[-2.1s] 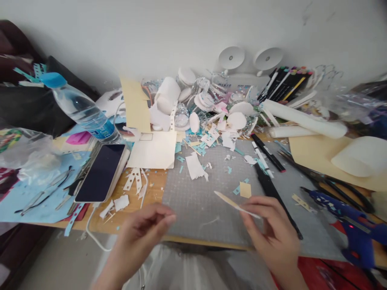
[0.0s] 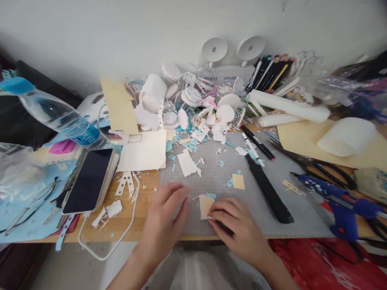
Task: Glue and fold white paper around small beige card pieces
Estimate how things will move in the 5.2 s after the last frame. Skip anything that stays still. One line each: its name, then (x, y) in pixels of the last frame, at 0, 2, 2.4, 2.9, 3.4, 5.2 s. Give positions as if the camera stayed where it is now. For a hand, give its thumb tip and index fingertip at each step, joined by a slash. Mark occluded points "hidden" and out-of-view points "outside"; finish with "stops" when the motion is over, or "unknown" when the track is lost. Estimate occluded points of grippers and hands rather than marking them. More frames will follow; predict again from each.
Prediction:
torn white paper with beige card: (207, 207) (207, 205) (209, 214) (209, 214) (209, 215) (211, 212)
left hand: (182, 199)/(191, 191) (90, 199)/(63, 175) (122, 206)/(126, 212) (209, 232)/(213, 224) (202, 227)/(206, 228) (210, 234)/(214, 220)
right hand: (212, 218)/(208, 220) (216, 214)/(211, 216) (230, 226)/(218, 226) (220, 201)/(211, 193) (217, 204)/(214, 205) unknown

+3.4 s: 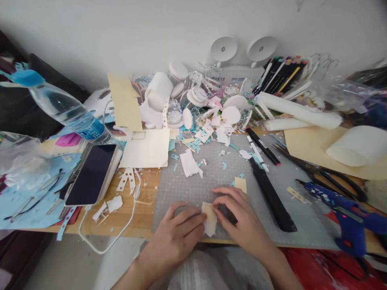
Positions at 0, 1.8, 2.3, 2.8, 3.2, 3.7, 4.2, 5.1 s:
blue hot glue gun: (345, 211) (345, 211) (320, 222) (296, 232) (264, 229) (264, 226) (268, 230) (278, 244)
left hand: (201, 230)/(206, 230) (209, 237)/(213, 223) (198, 235)/(208, 223) (204, 228)/(212, 220) stops

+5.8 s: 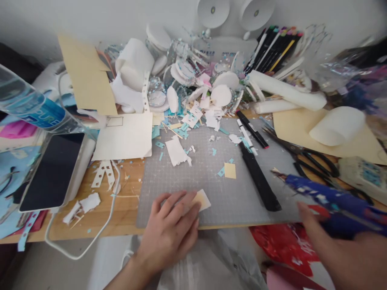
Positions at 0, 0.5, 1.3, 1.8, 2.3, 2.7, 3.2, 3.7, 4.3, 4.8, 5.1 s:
torn white paper with beige card: (201, 201) (197, 202) (195, 203) (198, 215) (185, 217) (182, 216) (186, 215) (188, 213) (187, 218) stops
blue hot glue gun: (336, 205) (329, 198) (318, 186) stops
left hand: (195, 216)/(202, 205) (186, 205)/(192, 194) (183, 205)/(189, 201) (199, 207)/(191, 217) (191, 205)/(188, 207) (186, 207)/(187, 205) (191, 209)/(194, 207) (194, 207)/(195, 212) (189, 210)/(191, 217) (192, 210)/(193, 220) (192, 209)/(195, 220)

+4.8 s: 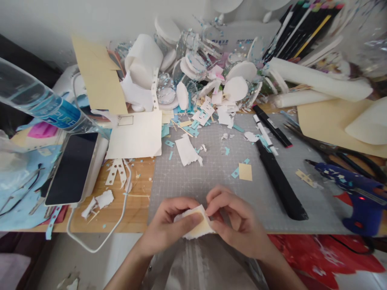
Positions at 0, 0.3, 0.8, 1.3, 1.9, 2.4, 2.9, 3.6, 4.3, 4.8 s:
torn white paper with beige card: (197, 222) (197, 222) (196, 221) (196, 221) (202, 223) (210, 224) (212, 216) (212, 223) (207, 208) (204, 208)
left hand: (204, 214)/(205, 224) (204, 213)/(207, 224) (202, 211)/(207, 220) (208, 211)/(205, 222) (203, 209)/(207, 210) (205, 208)/(206, 214) (206, 206)/(207, 209) (213, 214)/(217, 220) (203, 200)/(211, 203) (197, 199)/(211, 201)
right hand: (209, 221)/(208, 217) (210, 220)/(209, 217) (209, 215)/(205, 212) (209, 216)/(203, 209) (211, 207)/(215, 216) (212, 205)/(213, 211) (222, 197)/(219, 201) (222, 215)/(219, 216) (218, 200)/(217, 206) (218, 205)/(214, 209)

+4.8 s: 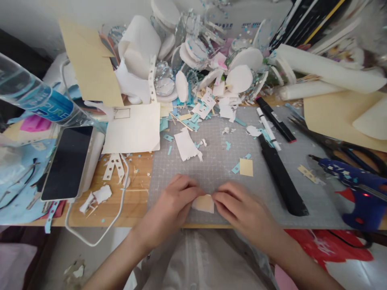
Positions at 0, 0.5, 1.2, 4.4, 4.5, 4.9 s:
torn white paper with beige card: (203, 204) (206, 203) (199, 200) (214, 188) stops
blue hot glue gun: (361, 188) (361, 188) (361, 188) (277, 194) stops
left hand: (196, 195)/(210, 196) (196, 204)/(204, 197) (211, 240)/(224, 221) (212, 196)/(218, 177) stops
right hand: (217, 201)/(213, 204) (223, 212)/(211, 199) (225, 215)/(212, 198) (266, 202)/(277, 192) (267, 201)/(277, 192) (270, 202)/(278, 195)

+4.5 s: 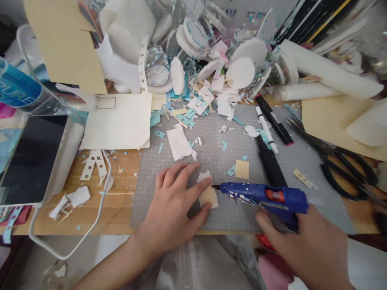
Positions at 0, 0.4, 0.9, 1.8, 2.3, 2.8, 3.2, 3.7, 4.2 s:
torn white paper with beige card: (207, 192) (207, 192) (207, 191) (208, 190) (204, 193) (204, 197) (207, 261) (222, 195) (219, 201)
blue hot glue gun: (271, 198) (272, 200) (273, 209) (379, 220) (352, 203) stops
left hand: (206, 201)/(212, 181) (206, 201)/(212, 180) (205, 201)/(212, 181) (206, 204)/(212, 174) (207, 204)/(209, 191) (207, 205)/(206, 195) (221, 281)/(205, 244) (102, 222)/(99, 215) (117, 265)/(193, 240)
right hand: (261, 206)/(271, 196) (265, 208)/(272, 200) (274, 212)/(270, 206) (333, 214)/(339, 208) (342, 220)/(370, 211) unknown

